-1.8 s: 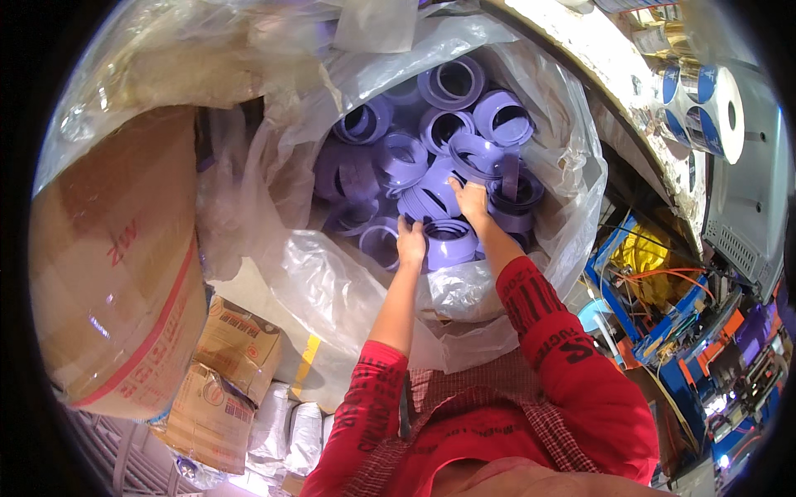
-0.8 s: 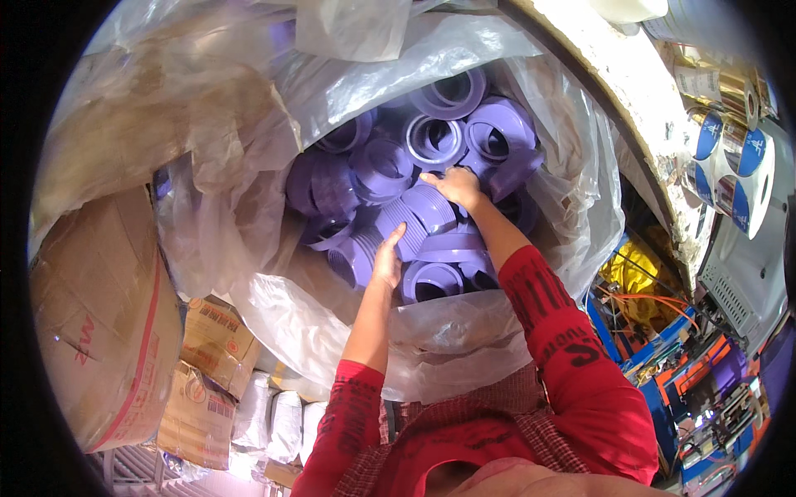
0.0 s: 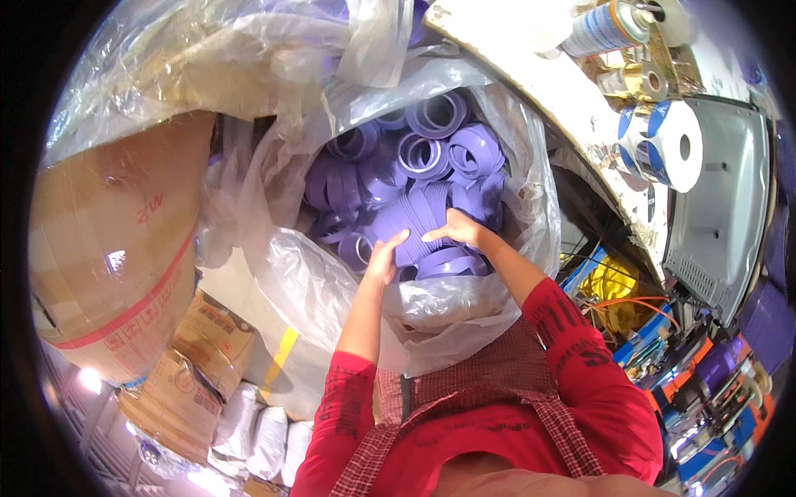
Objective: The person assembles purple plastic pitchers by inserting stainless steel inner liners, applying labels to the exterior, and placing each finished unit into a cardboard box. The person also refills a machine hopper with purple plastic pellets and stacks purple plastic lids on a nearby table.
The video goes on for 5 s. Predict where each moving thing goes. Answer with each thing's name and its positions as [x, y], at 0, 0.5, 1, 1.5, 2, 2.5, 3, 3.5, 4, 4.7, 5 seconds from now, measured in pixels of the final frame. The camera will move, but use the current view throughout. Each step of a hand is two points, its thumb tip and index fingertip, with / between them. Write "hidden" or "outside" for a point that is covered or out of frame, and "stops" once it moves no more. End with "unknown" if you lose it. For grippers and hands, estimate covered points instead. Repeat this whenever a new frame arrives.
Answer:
stack of purple plastic lids: [404, 226] [430, 287] [596, 394] hidden hidden hidden hidden hidden hidden hidden hidden
short stack of purple plastic lids: [434, 214] [515, 299] [675, 346] hidden hidden hidden hidden hidden hidden hidden hidden
left hand: [407, 232]/[408, 223] [413, 319]/[410, 246] [539, 458]/[514, 354] unknown
right hand: [425, 240]/[428, 225] [468, 365]/[455, 314] [592, 456]/[612, 394] unknown

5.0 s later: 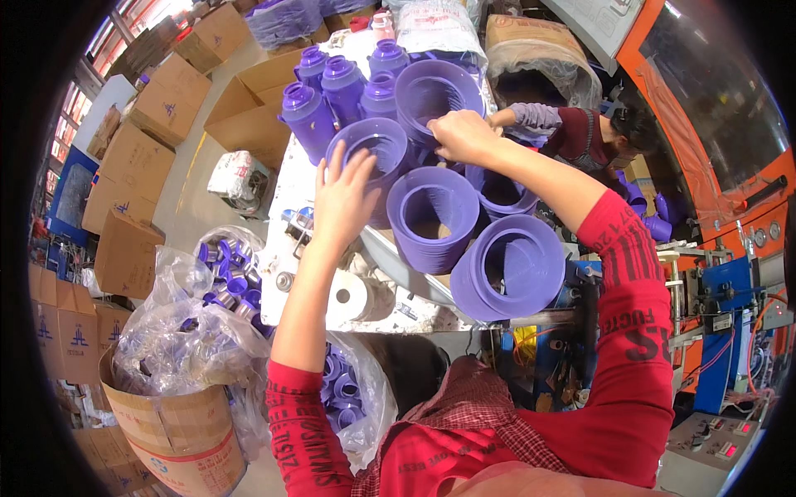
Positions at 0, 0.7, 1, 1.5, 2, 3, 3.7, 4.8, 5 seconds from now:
stack of purple plastic lids: [438, 102] [435, 128] [438, 121] stops
stack of purple plastic lids: hidden hidden hidden hidden [376, 410] [318, 355] [523, 139] [494, 163] [487, 161]
left hand: [374, 187]/[370, 156] [382, 197]/[383, 169] [353, 253]/[344, 231] [382, 410]/[380, 404] [357, 404]/[373, 412] [282, 408]/[301, 322] [468, 287]/[470, 238] [456, 135]/[440, 136] [463, 146]/[441, 132]
right hand: [442, 149]/[443, 133] [462, 166]/[434, 142] [477, 169]/[463, 138] [381, 411]/[373, 402] [367, 409]/[370, 399] [333, 426]/[320, 382] [530, 193]/[525, 175] [538, 169]/[534, 162] [526, 183]/[516, 174]

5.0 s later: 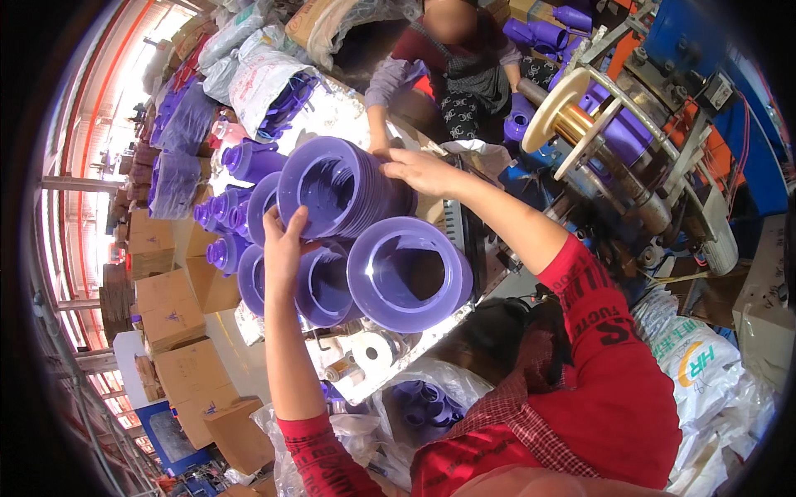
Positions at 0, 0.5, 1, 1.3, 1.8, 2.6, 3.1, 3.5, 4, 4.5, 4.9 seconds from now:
left hand: [300, 207]/[288, 205] [303, 225]/[282, 211] [301, 227]/[286, 209] [305, 227]/[287, 209] [305, 333]/[284, 317] [513, 449]/[509, 445] [534, 486]/[533, 484] [553, 465]/[555, 458] [513, 462]/[511, 455] [532, 496]/[535, 488] outside
right hand: [379, 167]/[376, 158] [358, 175]/[369, 150] [396, 152]/[384, 157] [404, 165]/[389, 162] [462, 175]/[436, 145] [469, 429]/[457, 431] outside outside outside outside outside

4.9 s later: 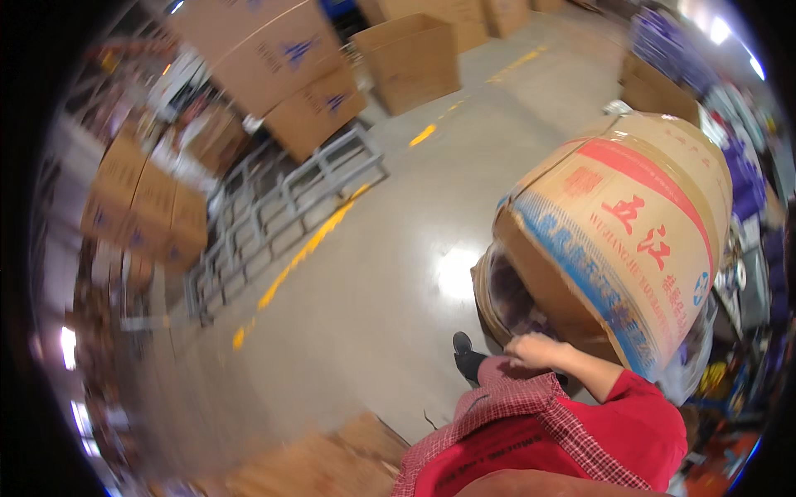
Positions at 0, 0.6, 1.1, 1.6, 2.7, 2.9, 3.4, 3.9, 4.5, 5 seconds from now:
left hand: [390, 406]/[394, 408] [359, 221]/[356, 227] [455, 128]/[455, 132] [526, 81]/[525, 84] [687, 133]/[687, 138] [692, 146]/[692, 150] [698, 164]/[698, 163] [699, 167]/[698, 167] [730, 147]/[733, 144] [716, 146]/[719, 148]
right hand: [508, 366]/[504, 353] [476, 237]/[484, 236] [496, 230]/[497, 239] [563, 137]/[563, 144] [649, 173]/[646, 177] [621, 169]/[614, 172] [609, 145]/[603, 143] [626, 178]/[620, 178] [652, 190]/[651, 194] [705, 211]/[709, 216]

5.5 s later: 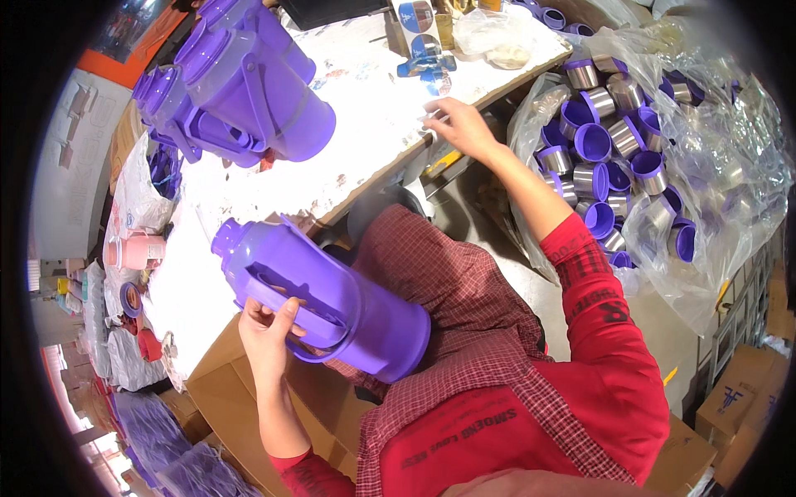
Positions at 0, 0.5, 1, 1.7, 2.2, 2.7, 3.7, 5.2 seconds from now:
purple plastic pitcher: [326, 302] [336, 319] [318, 318] [321, 332] [333, 301] [354, 267] stops
strip of round blue labels: [432, 72] [435, 81] [430, 73] [430, 73] [430, 73] [430, 73] [427, 63] [452, 146]
left hand: [289, 301]/[280, 294] [284, 309]/[279, 307] [270, 321]/[266, 315] [216, 294]/[217, 288] [242, 243]/[260, 238] [270, 201]/[265, 221] [417, 126]/[415, 110] [481, 268]/[472, 259]
right hand: [429, 122]/[429, 111] [418, 192]/[429, 167] [395, 237]/[396, 226] [446, 175]/[460, 176] [493, 158]/[505, 148] [481, 140]/[489, 127] [434, 86]/[427, 64] [454, 109]/[455, 94]

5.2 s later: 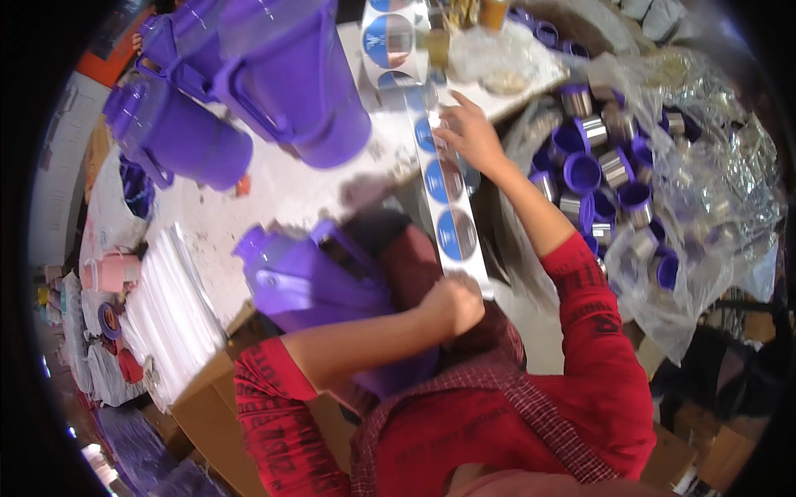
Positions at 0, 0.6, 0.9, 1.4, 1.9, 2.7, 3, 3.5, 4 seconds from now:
purple plastic pitcher: [326, 302] [326, 302] [326, 302] [336, 327] [342, 315] [330, 325] [332, 319] [351, 323] [315, 355]
strip of round blue labels: [442, 180] [443, 174] [437, 156] [428, 171] stops
round blue and silver label: [456, 235] [448, 217] [444, 201] [439, 404] [385, 366] [369, 379] [382, 384] hidden hidden
steel cup with purple rim: hidden hidden hidden hidden hidden hidden [578, 212] [404, 186] [234, 301]
left hand: [467, 307]/[458, 297] [453, 199]/[454, 185] [446, 196]/[447, 188] [341, 370]/[333, 346] [374, 380]/[333, 364] [246, 302]/[229, 288] [234, 254]/[243, 242] [242, 284]/[251, 235] [222, 318]/[198, 271]
right hand: [444, 137]/[446, 120] [471, 204]/[475, 172] [455, 187]/[462, 178] [443, 376]/[430, 348] [401, 350]/[396, 322] [401, 396]/[365, 354] [563, 220]/[576, 203] [395, 148]/[378, 159] [219, 268]/[206, 247]

